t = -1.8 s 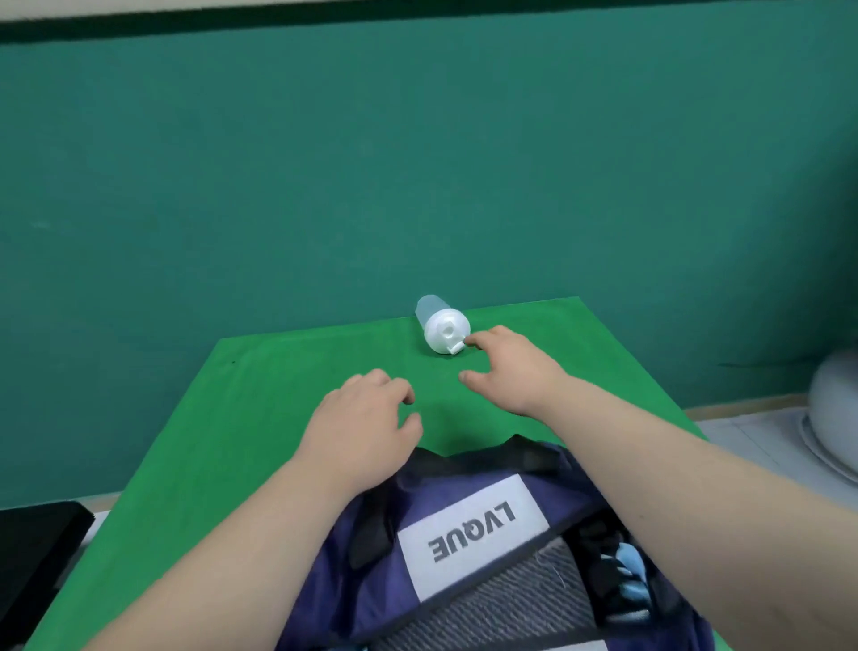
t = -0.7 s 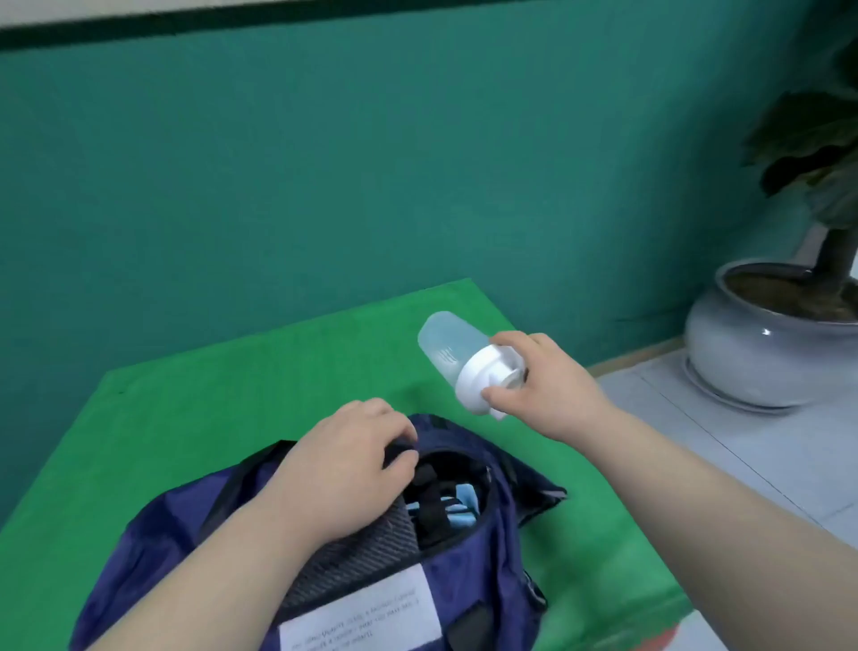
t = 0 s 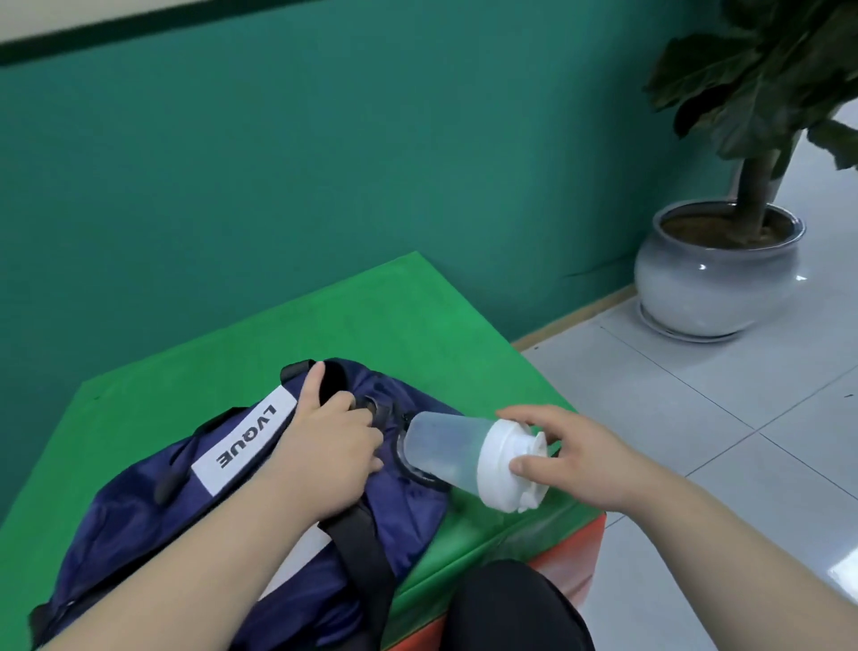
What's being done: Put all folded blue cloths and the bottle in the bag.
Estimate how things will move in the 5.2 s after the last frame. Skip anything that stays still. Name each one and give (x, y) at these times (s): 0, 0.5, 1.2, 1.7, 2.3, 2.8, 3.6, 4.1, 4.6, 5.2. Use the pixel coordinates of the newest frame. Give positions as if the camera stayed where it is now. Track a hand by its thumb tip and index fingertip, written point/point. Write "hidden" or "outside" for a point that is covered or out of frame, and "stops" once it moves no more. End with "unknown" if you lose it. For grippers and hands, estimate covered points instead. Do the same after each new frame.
clear shaker bottle with white lid: (473, 456) (482, 472) (396, 410) (341, 404) (345, 406) (311, 437) hidden hidden hidden hidden
navy blue duffel bag: (261, 523) (267, 518) (236, 502) (206, 501) (229, 477) (215, 500) (217, 516) (211, 518) (213, 518) (215, 511)
left hand: (373, 469)/(355, 468) (422, 418)/(418, 408) (311, 381)/(304, 379) (292, 373)/(279, 382) (337, 353)/(331, 361) (308, 387)/(297, 398) (260, 425)/(253, 382) (254, 428)/(236, 396) (262, 402)/(276, 397) (329, 414)/(334, 406)
right hand: (512, 465)/(497, 416) (512, 482)/(492, 431) (428, 428)/(420, 374) (359, 402)/(365, 361) (348, 404)/(365, 353) (319, 420)/(338, 403) (254, 416)/(275, 412) (253, 413)/(261, 413) (296, 406)/(297, 408) (348, 413)/(341, 419)

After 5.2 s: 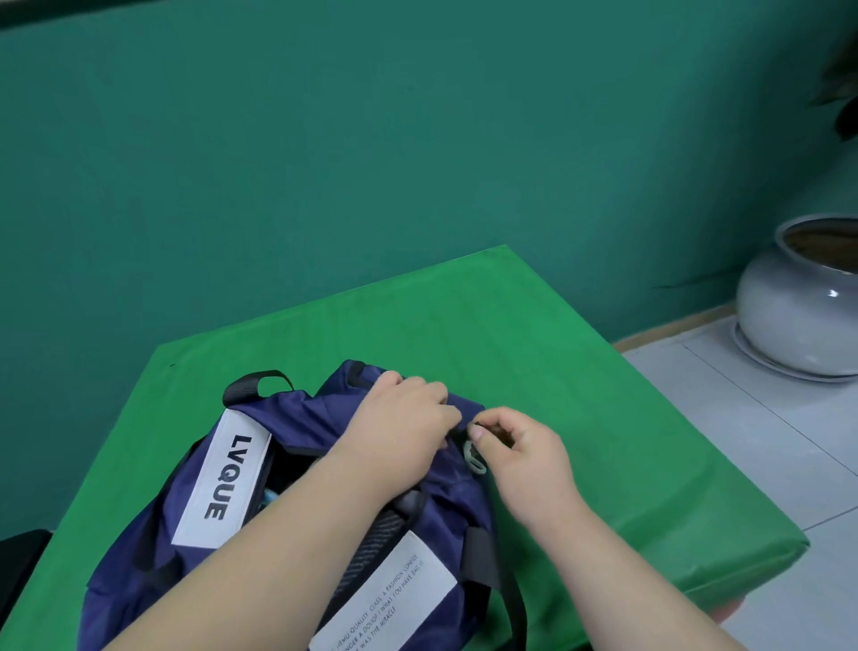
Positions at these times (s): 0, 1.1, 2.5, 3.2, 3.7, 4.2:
navy blue duffel bag: (308, 523) (298, 530) (296, 638) outside (244, 634) (218, 632)
left hand: (447, 432)/(451, 422) (461, 445)/(451, 424) (238, 512)/(274, 485) outside outside outside/(33, 612)
right hand: (470, 433)/(468, 443) (480, 418)/(502, 415) (399, 468)/(379, 466) outside outside (285, 468)/(275, 491)

